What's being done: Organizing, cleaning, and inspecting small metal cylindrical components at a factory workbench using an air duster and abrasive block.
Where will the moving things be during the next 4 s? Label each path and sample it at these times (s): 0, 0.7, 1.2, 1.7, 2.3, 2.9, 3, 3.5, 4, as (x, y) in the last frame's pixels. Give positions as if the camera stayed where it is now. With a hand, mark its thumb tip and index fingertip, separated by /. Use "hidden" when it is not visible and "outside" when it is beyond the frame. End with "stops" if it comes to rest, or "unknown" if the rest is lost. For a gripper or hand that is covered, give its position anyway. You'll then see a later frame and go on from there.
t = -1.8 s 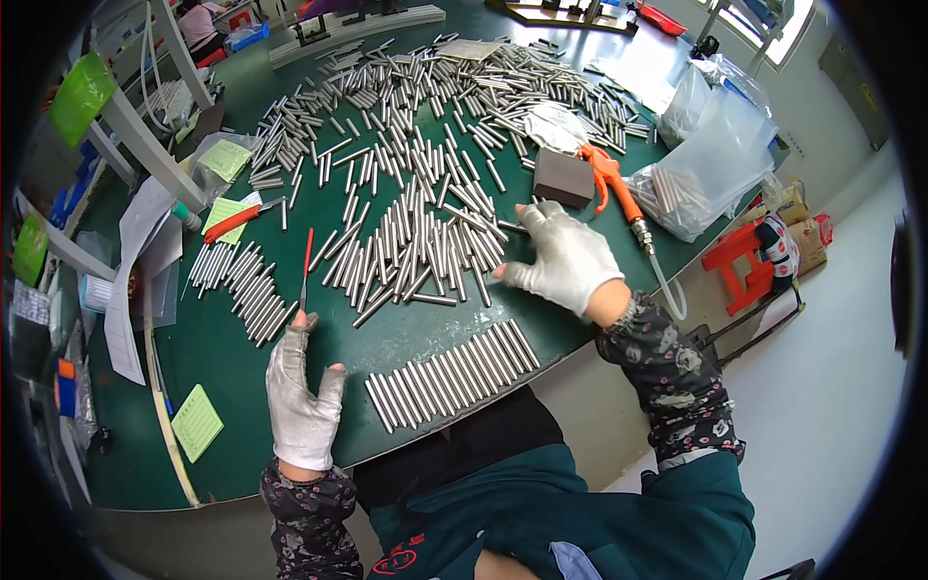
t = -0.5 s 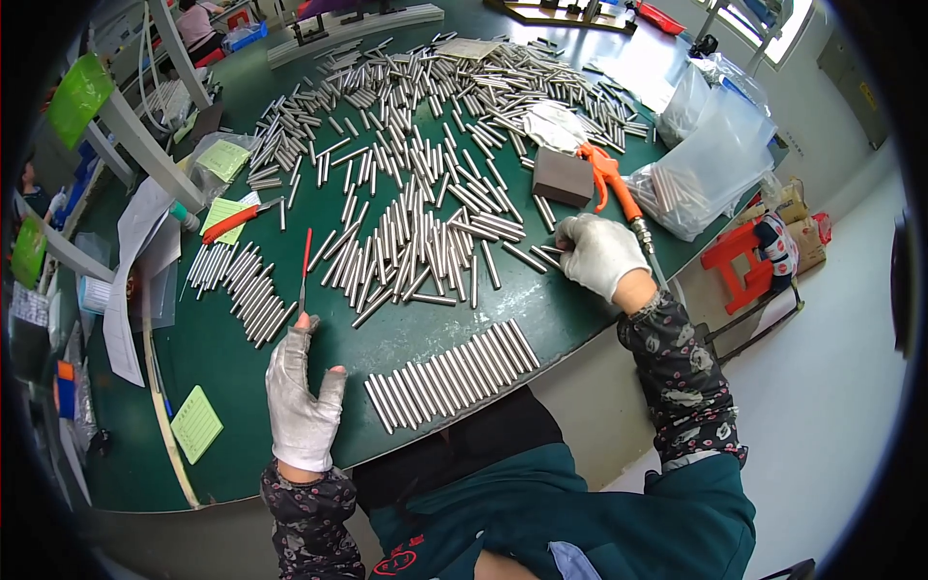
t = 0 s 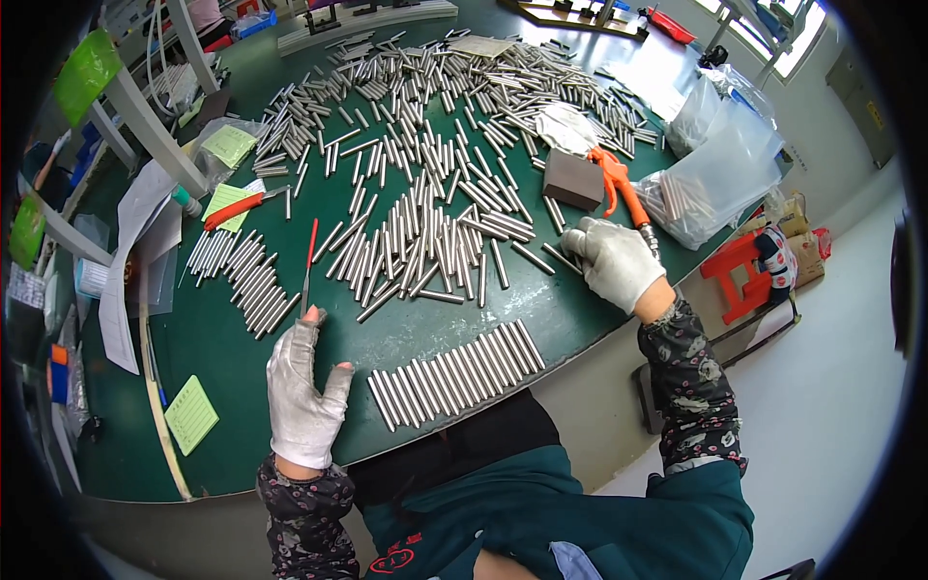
small bunch of steel rods: (566, 257) (543, 319) (538, 340) (541, 339) (541, 339) (541, 339) (541, 339) hidden hidden
small bunch of steel rods: hidden hidden hidden hidden (515, 228) (557, 303) (553, 309) (565, 333) (560, 336)
right hand: (584, 253)/(574, 248) (551, 332)/(557, 306) (551, 375)/(516, 305) (506, 290)/(522, 258) (533, 233)/(532, 226) (574, 310)/(573, 303) (573, 321)/(576, 314) (573, 335)/(562, 306) (578, 357)/(556, 303)

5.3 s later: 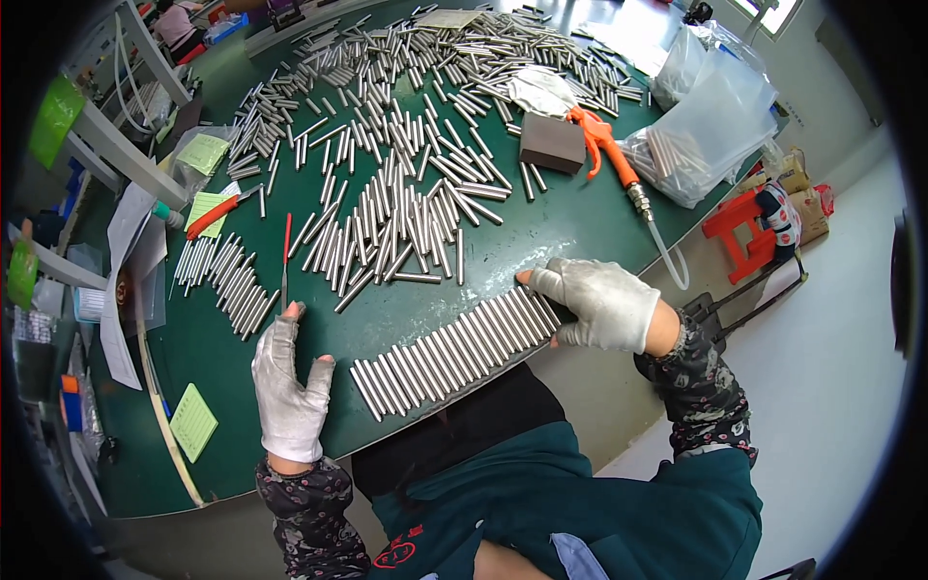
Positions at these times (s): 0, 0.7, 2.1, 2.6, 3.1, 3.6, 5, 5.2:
left hand: (332, 354)/(293, 305) (331, 359)/(294, 311) (363, 337)/(323, 281) (365, 327)/(325, 277) (367, 333)/(331, 282) (333, 351)/(300, 305) stops
right hand: (556, 346)/(522, 271) (482, 268)/(463, 262) (510, 243)/(499, 237) (574, 208)/(568, 193) (580, 223)/(570, 212) (564, 335)/(539, 252) (457, 347)/(454, 325) (469, 338)/(467, 322)

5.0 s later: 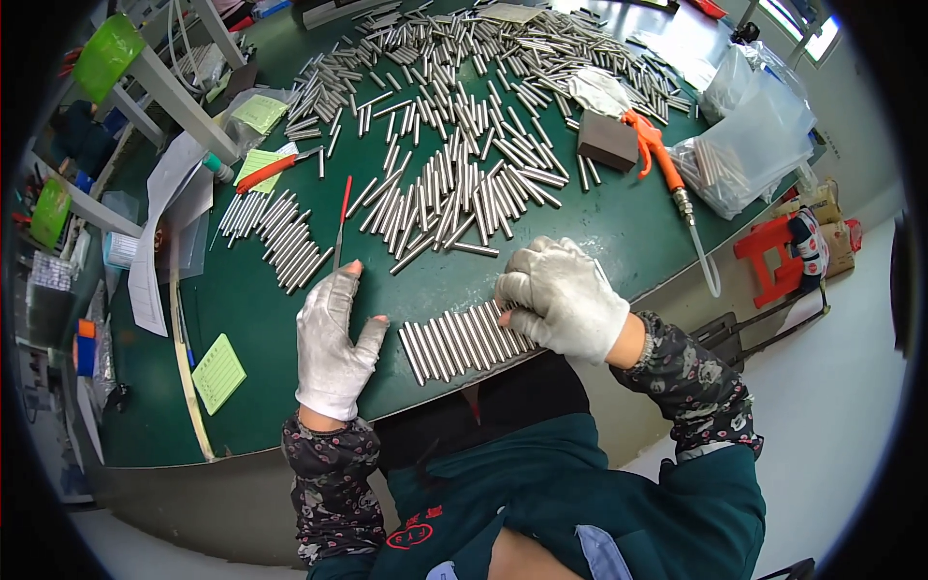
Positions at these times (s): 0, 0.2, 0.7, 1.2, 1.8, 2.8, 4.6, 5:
orange air blow gun: (648, 136) (648, 136) (648, 136) (648, 136) (648, 136) (648, 136) (660, 153) (605, 385)
row of steel rods: (500, 329) (500, 329) (500, 329) (519, 320) (517, 311) (523, 314) stops
left hand: (377, 320)/(354, 266) (376, 320)/(353, 266) (462, 358)/(425, 259) (494, 370)/(486, 291) (540, 411)/(550, 327) (465, 385)/(424, 304) (511, 370)/(464, 282) (494, 379)/(531, 360)
right hand: (506, 322)/(505, 300) (517, 314)/(518, 299) (669, 321)/(675, 286) (595, 332)/(610, 269) (584, 354)/(586, 281) (607, 336)/(619, 270) (680, 229)/(688, 203) (614, 423)/(616, 391)

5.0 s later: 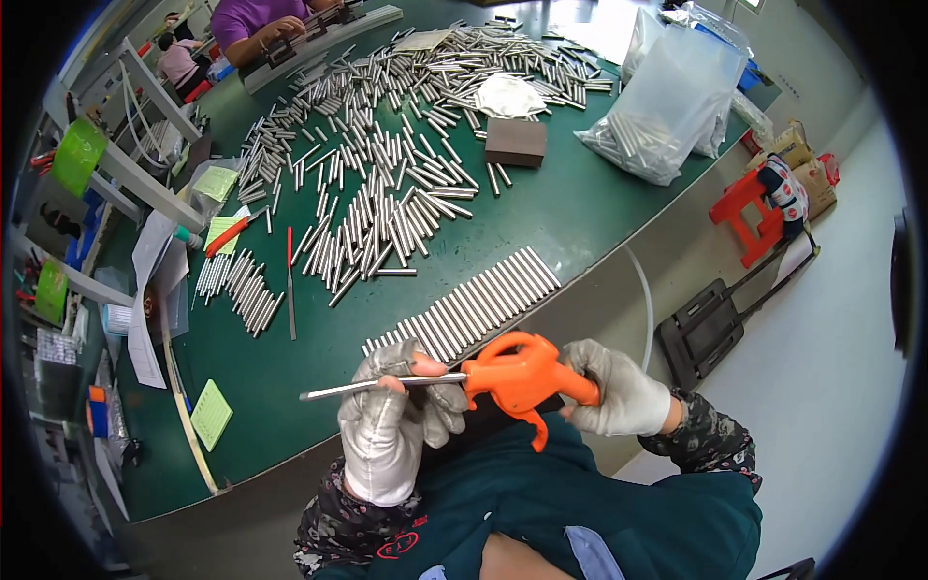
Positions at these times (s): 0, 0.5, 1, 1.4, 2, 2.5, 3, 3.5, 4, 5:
orange air blow gun: (522, 377) (661, 344) (656, 357) (651, 361) (639, 369) (637, 370) (632, 378) (613, 375) (595, 396) (591, 399)
left hand: (381, 378)/(438, 362) (514, 371)/(550, 258) (525, 363)/(554, 264) (523, 363)/(546, 265) (520, 356)/(549, 267) (522, 356)/(551, 265) (480, 378)/(508, 264) (454, 410)/(465, 306) (457, 411)/(470, 304) (407, 427)/(416, 315)
right hand: (564, 414)/(561, 383) (638, 388)/(630, 367) (642, 385)/(647, 375) (638, 389)/(644, 380) (626, 398)/(635, 388) (626, 392)/(631, 380) (624, 406)/(621, 390) (605, 407)/(609, 394) (596, 410)/(597, 397) (590, 421)/(590, 408)

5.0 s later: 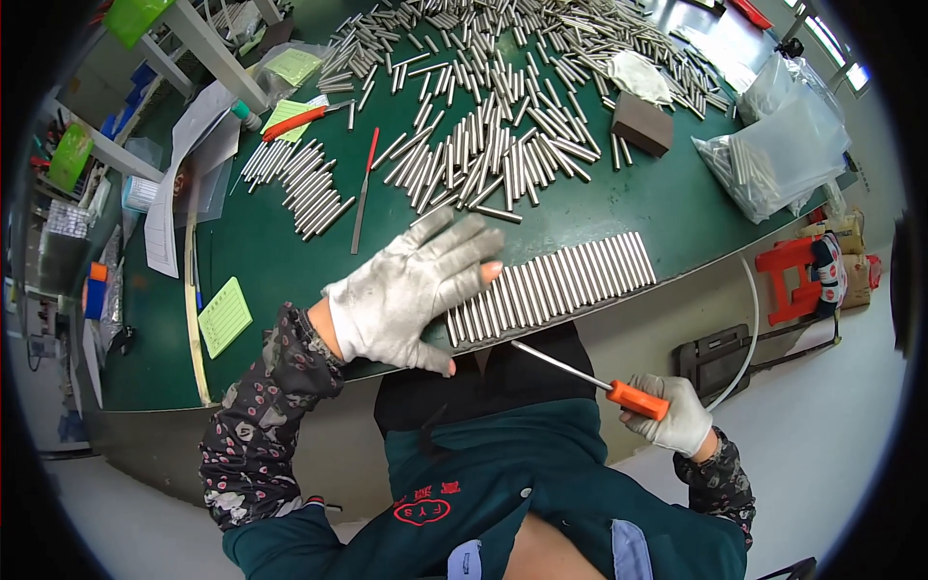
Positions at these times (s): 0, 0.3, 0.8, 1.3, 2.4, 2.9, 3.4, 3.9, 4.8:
orange air blow gun: (637, 400) (617, 409) (638, 387) (706, 331) (684, 131) stops
row of steel rods: (536, 290) (536, 290) (536, 290) (536, 290) (536, 290) (546, 288) (555, 282) stops
left hand: (463, 384)/(513, 265) (458, 390)/(501, 283) (461, 393)/(499, 285) (511, 354)/(507, 247) (448, 337)/(422, 241) (451, 341)/(423, 243) (486, 338)/(476, 238) (455, 316)/(433, 230) (458, 319)/(435, 230)
right hand: (625, 421)/(627, 408) (609, 422)/(620, 405) (621, 411)/(626, 397) (678, 362)/(687, 317) (675, 271)/(668, 223) (646, 320)/(643, 262) (598, 364)/(610, 297) (597, 347)/(623, 285) (584, 352)/(607, 289)

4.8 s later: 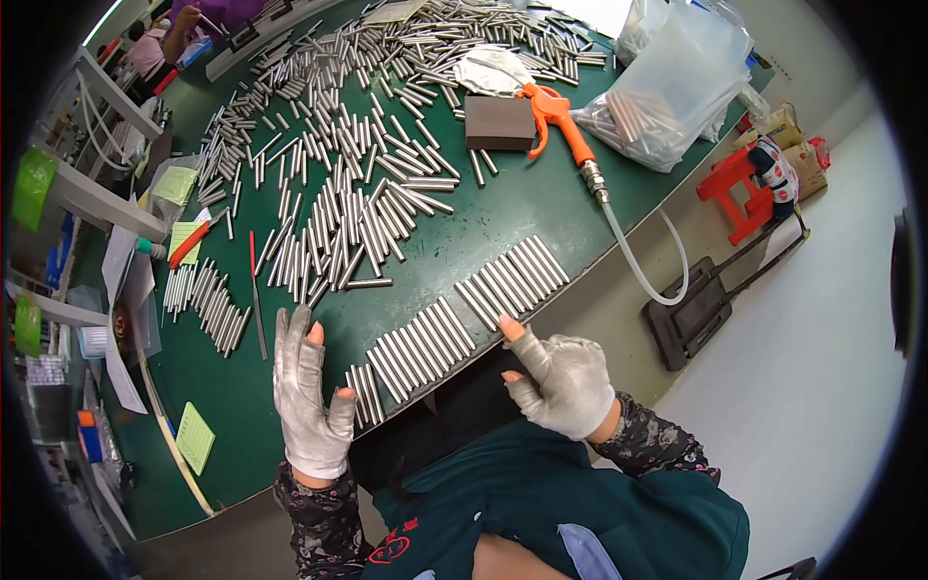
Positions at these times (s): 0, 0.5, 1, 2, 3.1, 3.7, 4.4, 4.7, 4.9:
row of steel rods: (457, 322) (452, 322) (451, 324) (449, 325) (440, 326) (425, 344) (424, 344) (425, 344) (431, 335)
left hand: (359, 396)/(315, 320) (361, 392)/(318, 319) (365, 392)/(320, 318) (371, 390)/(326, 320) (418, 432)/(398, 392) (390, 438)/(334, 385) (394, 426)/(338, 373) (424, 434)/(373, 358) (439, 436)/(399, 357)
right hand: (508, 378)/(506, 313) (488, 392)/(480, 326) (461, 421)/(441, 360) (468, 408)/(451, 348) (459, 426)/(432, 375) (425, 453)/(381, 414) (457, 418)/(419, 369) (469, 390)/(452, 320) (454, 412)/(433, 340)

